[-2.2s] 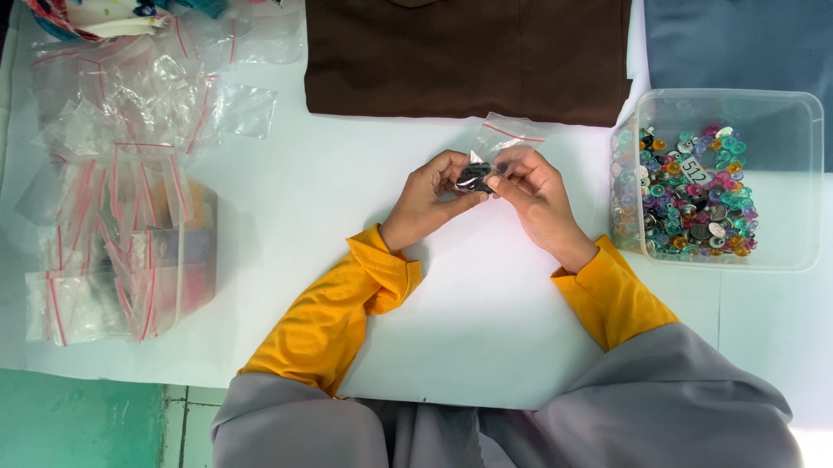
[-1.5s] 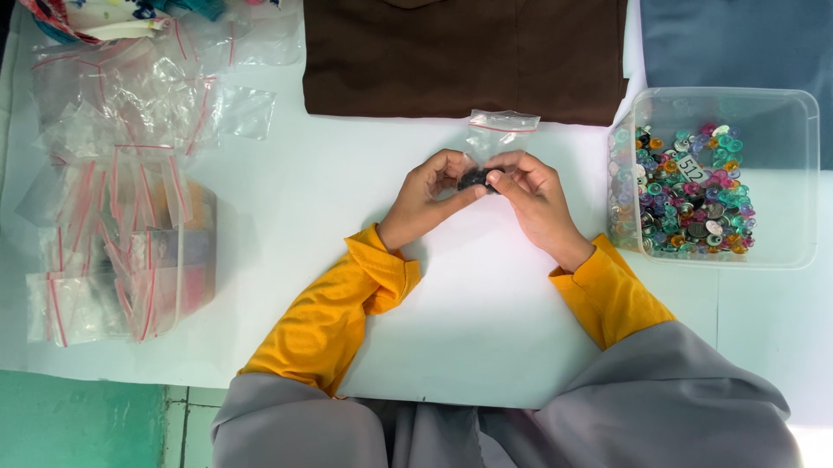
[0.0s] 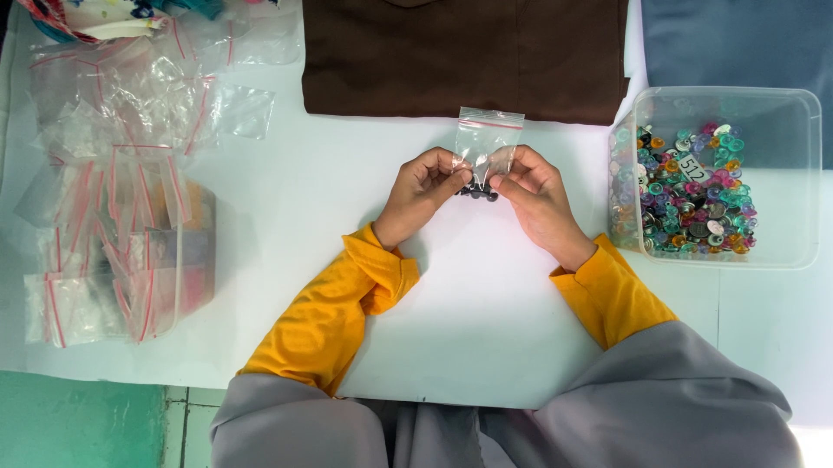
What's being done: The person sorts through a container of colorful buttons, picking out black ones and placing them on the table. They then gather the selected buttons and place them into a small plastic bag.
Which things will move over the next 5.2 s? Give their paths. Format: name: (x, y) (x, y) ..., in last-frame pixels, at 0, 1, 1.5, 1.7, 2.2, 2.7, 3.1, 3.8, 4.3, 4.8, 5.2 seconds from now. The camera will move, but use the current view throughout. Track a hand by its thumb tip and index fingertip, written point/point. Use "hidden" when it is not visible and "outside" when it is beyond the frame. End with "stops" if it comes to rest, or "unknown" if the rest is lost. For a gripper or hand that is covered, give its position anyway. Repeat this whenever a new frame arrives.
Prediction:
small zip bag of black buttons: (484, 153) (479, 155) (498, 146) (497, 142) (494, 144) (494, 144) (484, 149) (474, 186) (473, 191) (475, 196) (474, 201)
left hand: (470, 173)/(472, 171) (473, 178)/(473, 166) (480, 193)/(480, 163) (480, 188)/(481, 166) (475, 186)/(476, 167) (477, 186)/(476, 166) (470, 173)/(471, 176) (463, 165)/(468, 174) (458, 163)/(456, 170) (470, 175)/(467, 178) (474, 180)/(466, 190)
right hand: (492, 180)/(494, 164) (492, 180)/(492, 160) (482, 186)/(489, 164) (482, 185)/(489, 163) (495, 177)/(491, 165) (501, 174)/(494, 165) (504, 173)/(500, 169) (496, 172)/(492, 174) (500, 174)/(506, 178) (499, 170)/(505, 186) (486, 178)/(492, 191)

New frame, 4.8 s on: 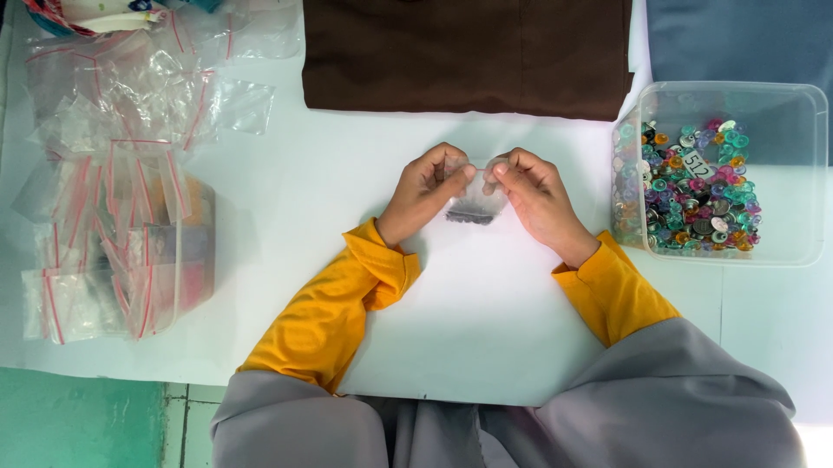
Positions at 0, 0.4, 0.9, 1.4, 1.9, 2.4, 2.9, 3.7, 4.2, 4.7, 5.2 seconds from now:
small zip bag of black buttons: (475, 192) (475, 198) (478, 199) (479, 201) (474, 194) (444, 189) (366, 213) (175, 169) (238, 200) (273, 222) (255, 268)
clear tub of filled zip bags: (138, 243) (138, 243) (138, 243) (138, 243) (138, 243) (138, 243) (138, 243) (193, 253) (201, 295) (223, 278) (214, 292)
left hand: (471, 171)/(468, 175) (474, 176)/(467, 186) (474, 176)/(468, 186) (475, 181)/(473, 185) (468, 167)/(463, 179) (429, 157)/(426, 177) (345, 229)/(336, 215) (267, 316)/(233, 287) (239, 350)/(185, 323) (266, 315)/(206, 287) (244, 357)/(143, 323)
right hand: (500, 166)/(506, 183) (486, 175)/(493, 188) (488, 174)/(489, 181) (482, 183)/(488, 183) (492, 172)/(499, 177) (453, 223)/(449, 193) (380, 225)/(376, 221) (202, 202)/(196, 188) (258, 221)/(231, 200) (282, 237)/(261, 221) (262, 269)/(241, 255)

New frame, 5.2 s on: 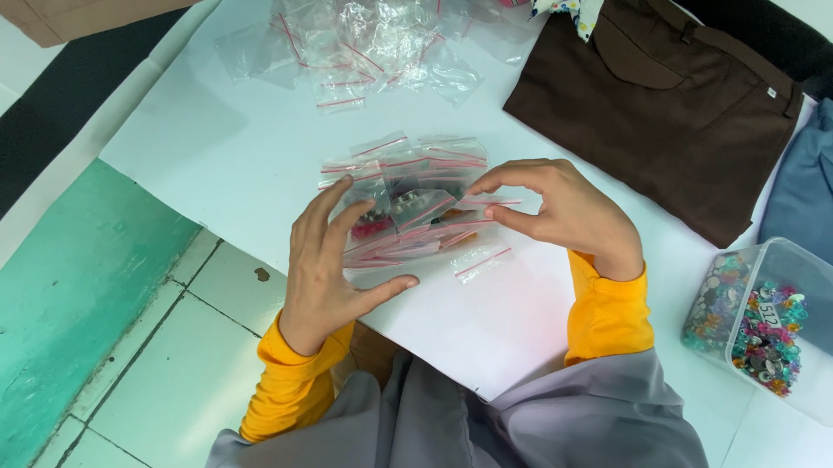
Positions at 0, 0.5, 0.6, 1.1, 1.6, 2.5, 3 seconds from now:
clear tub of filled zip bags: (410, 208) (404, 207) (404, 207) (405, 184) (355, 137) (347, 126) (347, 126)
left hand: (419, 275)/(372, 201) (413, 269)/(292, 188) (411, 267)/(294, 181) (412, 248)/(300, 170) (370, 189)/(278, 151) (422, 254)/(374, 220) (548, 269)/(539, 214)
right hand: (484, 212)/(467, 191) (440, 205)/(446, 202) (426, 209)/(440, 202) (516, 178)/(499, 180) (480, 134)/(430, 116) (430, 203)/(426, 170) (577, 271)/(580, 236)

